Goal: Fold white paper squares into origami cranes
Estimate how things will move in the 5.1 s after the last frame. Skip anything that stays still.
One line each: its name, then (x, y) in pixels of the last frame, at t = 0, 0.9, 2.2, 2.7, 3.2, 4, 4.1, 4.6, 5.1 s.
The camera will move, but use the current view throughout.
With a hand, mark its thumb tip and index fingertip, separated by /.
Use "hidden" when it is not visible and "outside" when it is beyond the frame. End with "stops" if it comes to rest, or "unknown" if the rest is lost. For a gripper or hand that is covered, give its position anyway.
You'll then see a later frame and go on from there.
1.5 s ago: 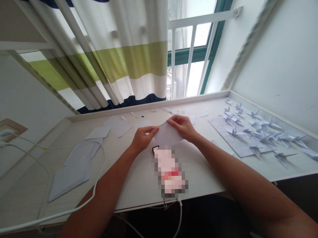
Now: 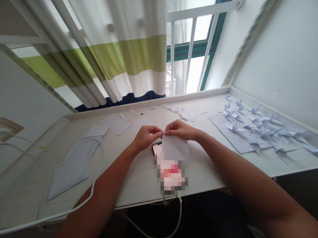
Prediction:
white paper square: (175, 149) (175, 151) (178, 148) (177, 149) (178, 152) (174, 150) (173, 150) (169, 147) (169, 145)
left hand: (164, 133)/(163, 135) (166, 136)/(163, 139) (164, 132)/(162, 135) (165, 133)/(163, 137) (165, 135)/(162, 139) (163, 131)/(162, 135) (163, 131)/(161, 134) (162, 128)/(160, 133) (159, 128)/(160, 133)

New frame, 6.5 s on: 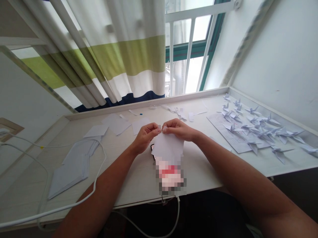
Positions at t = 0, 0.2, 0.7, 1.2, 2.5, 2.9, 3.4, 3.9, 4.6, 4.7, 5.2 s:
right hand: (162, 131)/(163, 134) (162, 132)/(165, 136) (164, 136)/(165, 139) (163, 137)/(165, 140) (162, 138)/(165, 138) (163, 134)/(163, 135) (163, 133)/(162, 134) (162, 132)/(162, 134) (162, 139)/(163, 139) (162, 136)/(164, 136) (162, 134)/(164, 135)

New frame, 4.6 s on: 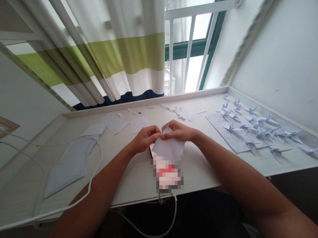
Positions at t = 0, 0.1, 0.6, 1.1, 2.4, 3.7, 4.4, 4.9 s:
white paper square: (168, 144) (167, 143) (167, 142) (162, 126) (177, 107) (167, 115) (180, 107) (170, 115)
thin white paper strip: hidden hidden hidden (150, 118) (133, 108) hidden hidden hidden
left hand: (162, 134)/(157, 137) (161, 131)/(157, 136) (160, 129)/(155, 134) (153, 119)/(152, 123) (140, 113)/(139, 118) (158, 123)/(156, 128) (145, 117)/(142, 120) (160, 123)/(159, 127)
right hand: (160, 138)/(161, 138) (160, 135)/(162, 135) (159, 133)/(162, 134) (166, 116)/(164, 118) (175, 107)/(175, 106) (165, 115)/(166, 116) (175, 107)/(176, 104) (164, 117)/(166, 114)

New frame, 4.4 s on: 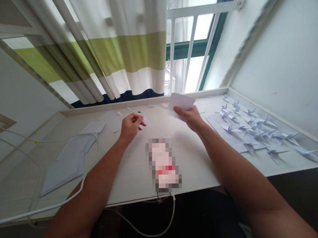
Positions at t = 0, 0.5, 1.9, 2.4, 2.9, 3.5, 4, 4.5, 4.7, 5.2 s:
white paper square: (180, 106) (170, 115) (169, 115) (169, 115) (169, 115) (167, 118) (166, 118) (181, 106) (171, 114) (163, 118)
left hand: (145, 115)/(142, 119) (160, 122)/(159, 127) (159, 127)/(159, 131) (159, 130)/(158, 133) (153, 122)/(155, 126) (158, 125)/(158, 128) (156, 127)/(156, 129) (139, 119)/(140, 122) (143, 117)/(145, 119) (152, 117)/(151, 122)
right hand: (176, 106)/(177, 104) (164, 116)/(166, 114) (163, 117)/(166, 117) (163, 118)/(166, 118) (164, 116)/(167, 118) (164, 119)/(166, 120) (163, 120)/(168, 123) (178, 105)/(182, 109) (166, 113)/(168, 115) (162, 116)/(162, 120)

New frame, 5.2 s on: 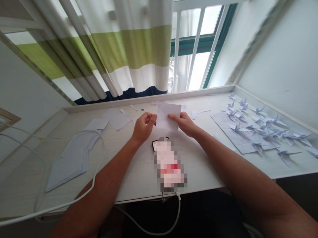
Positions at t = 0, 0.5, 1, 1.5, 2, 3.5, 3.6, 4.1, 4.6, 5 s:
white paper square: (168, 116) (165, 122) (161, 118) (162, 116) (163, 120) (167, 120) (164, 121) (162, 118) (160, 117) (161, 114)
left hand: (156, 115)/(154, 121) (154, 114)/(153, 114) (153, 114)/(153, 118) (155, 117)/(155, 117) (156, 119)/(157, 118) (164, 124)/(161, 123) (163, 122)/(160, 123) (159, 120)/(156, 120) (153, 116)/(152, 117) (154, 113)/(153, 114)
right hand: (167, 115)/(166, 119) (165, 120)/(165, 122) (168, 117)/(167, 119) (170, 115)/(169, 117) (171, 117)/(167, 115) (170, 110)/(167, 112) (172, 109)/(168, 108) (168, 117)/(172, 95) (173, 119)/(163, 118) (166, 124)/(163, 123)

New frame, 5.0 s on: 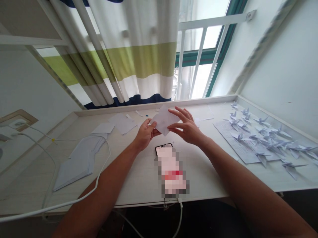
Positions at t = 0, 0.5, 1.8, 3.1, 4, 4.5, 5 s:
white paper square: (164, 120) (163, 122) (165, 120) (168, 121) (168, 124) (167, 125) (165, 128)
left hand: (159, 120)/(157, 121) (162, 124)/(161, 121) (167, 129)/(162, 126) (168, 131)/(165, 125) (165, 126)/(163, 128) (163, 124)/(162, 130) (160, 121)/(158, 125)
right hand: (170, 131)/(167, 129) (168, 130)/(165, 131) (171, 122)/(174, 125) (172, 123)/(174, 115) (170, 128)/(171, 118) (171, 125)/(170, 119) (169, 124)/(170, 130)

